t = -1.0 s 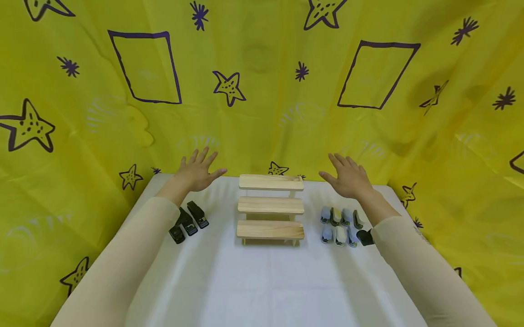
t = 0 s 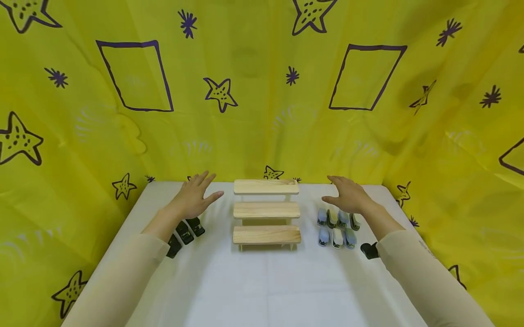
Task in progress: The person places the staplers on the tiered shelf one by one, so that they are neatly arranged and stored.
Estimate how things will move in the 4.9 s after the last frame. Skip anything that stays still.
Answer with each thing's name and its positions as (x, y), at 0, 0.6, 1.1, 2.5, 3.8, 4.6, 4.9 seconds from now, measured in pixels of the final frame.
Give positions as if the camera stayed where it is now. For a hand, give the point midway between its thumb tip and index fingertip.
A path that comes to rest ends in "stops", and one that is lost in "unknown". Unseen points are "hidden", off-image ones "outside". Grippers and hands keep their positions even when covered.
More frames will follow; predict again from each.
small light blue stapler: (322, 217) (322, 217) (322, 217) (322, 215) (318, 205) (312, 189) (307, 182)
left hand: (222, 184) (228, 200) (231, 215) (247, 234) stops
right hand: (329, 187) (324, 199) (325, 205) (324, 216) (320, 206) (313, 190) (309, 183)

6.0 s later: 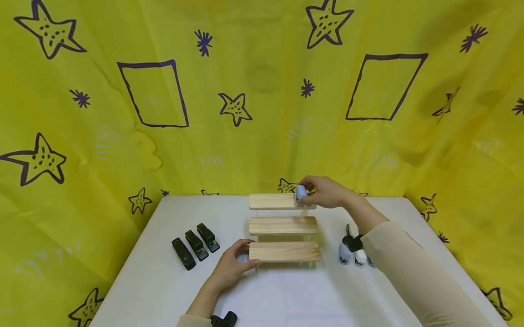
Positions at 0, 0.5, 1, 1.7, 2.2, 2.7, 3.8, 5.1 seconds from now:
small light blue stapler: (300, 193) (287, 192) (275, 192) (265, 194) (260, 196) stops
right hand: (302, 193) (288, 192) (277, 193) (266, 196) (261, 198) (258, 198) (274, 195) (317, 194)

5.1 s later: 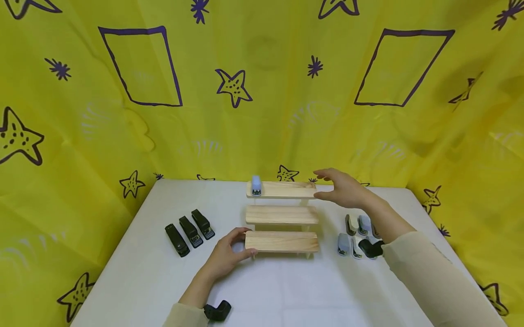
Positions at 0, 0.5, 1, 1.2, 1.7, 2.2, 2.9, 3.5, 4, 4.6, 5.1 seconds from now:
small cream stapler: (351, 223) (351, 223) (351, 223) (351, 223) (351, 222) (351, 223) (346, 214) (334, 192) (312, 182) (290, 181) (276, 182)
right hand: (319, 184) (336, 191) (344, 203) (346, 207) (350, 217) (355, 224) (349, 215) (336, 192) (315, 182) (292, 180) (278, 180)

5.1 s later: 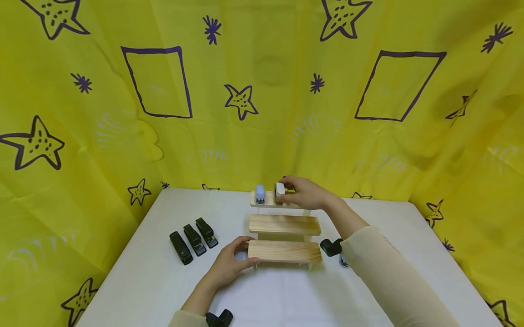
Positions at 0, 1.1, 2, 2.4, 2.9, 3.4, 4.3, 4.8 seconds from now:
right hand: (282, 190) (275, 194) (275, 192) (283, 193) (301, 195) (318, 202) (337, 235) (345, 251)

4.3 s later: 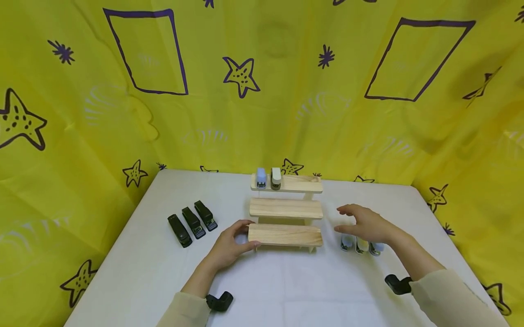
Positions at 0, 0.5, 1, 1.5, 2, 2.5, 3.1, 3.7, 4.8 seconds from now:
small light blue stapler: (346, 241) (346, 241) (347, 239) (347, 239) (345, 237) (343, 229) (343, 212) (337, 196) (306, 183)
right hand: (340, 219) (346, 236) (347, 238) (349, 240) (346, 238) (342, 230) (343, 214) (337, 196) (307, 183)

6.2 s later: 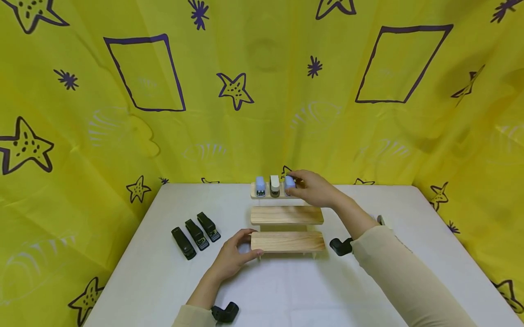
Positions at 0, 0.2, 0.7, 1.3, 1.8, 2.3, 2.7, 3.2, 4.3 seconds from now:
right hand: (291, 182) (290, 181) (290, 181) (296, 181) (308, 184) (321, 187) (333, 194) (345, 208) (363, 240)

